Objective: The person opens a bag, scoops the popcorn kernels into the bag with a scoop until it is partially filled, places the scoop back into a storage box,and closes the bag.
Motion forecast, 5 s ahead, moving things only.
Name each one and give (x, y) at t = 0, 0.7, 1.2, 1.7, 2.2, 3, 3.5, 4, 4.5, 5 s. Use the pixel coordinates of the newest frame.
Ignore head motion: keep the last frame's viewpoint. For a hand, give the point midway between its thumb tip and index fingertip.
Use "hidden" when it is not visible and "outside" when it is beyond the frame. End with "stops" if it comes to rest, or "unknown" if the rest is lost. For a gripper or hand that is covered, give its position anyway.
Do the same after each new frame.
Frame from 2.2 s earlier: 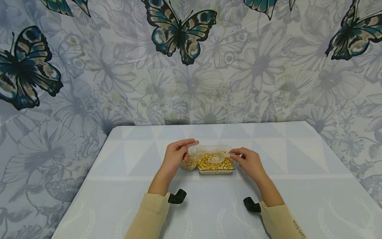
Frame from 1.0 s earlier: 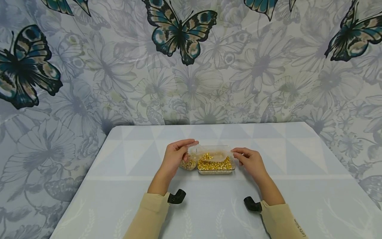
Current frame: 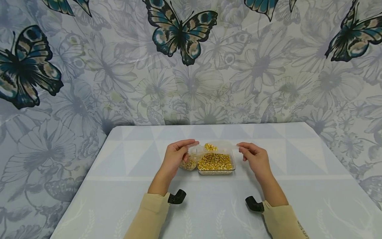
translucent plastic scoop: (218, 147) (218, 144) (214, 146) (212, 148) (212, 148) (214, 147) (222, 144) (221, 155) (218, 158) (218, 157)
right hand: (240, 146) (241, 144) (238, 144) (234, 146) (234, 146) (235, 144) (243, 142) (238, 147) (233, 152) (229, 155)

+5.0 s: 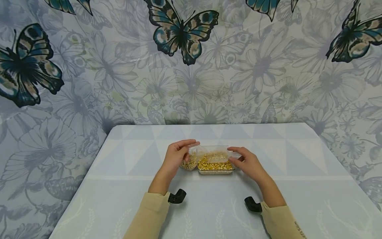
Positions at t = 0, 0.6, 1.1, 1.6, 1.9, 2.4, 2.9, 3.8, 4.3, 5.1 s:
clear plastic zip bag of kernels: (190, 159) (191, 159) (192, 159) (192, 159) (192, 159) (192, 158) (193, 159) (206, 165) (206, 166) (211, 169)
translucent plastic scoop: (218, 157) (218, 157) (228, 155) (241, 153) (245, 153) stops
clear storage box of popcorn kernels: (215, 162) (216, 162) (226, 160) (239, 158) stops
left hand: (193, 144) (192, 144) (192, 145) (192, 144) (192, 145) (192, 145) (194, 144) (208, 148) (209, 159) (203, 160)
right hand: (229, 155) (230, 155) (240, 152) (254, 149) (255, 150) (257, 151) (241, 149) (220, 164) (219, 164) (225, 160)

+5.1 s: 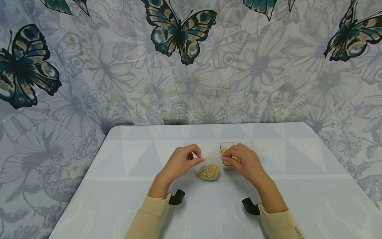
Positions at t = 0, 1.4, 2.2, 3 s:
left hand: (202, 160) (202, 161) (206, 161) (211, 163)
right hand: (223, 160) (225, 160) (220, 162) (215, 164)

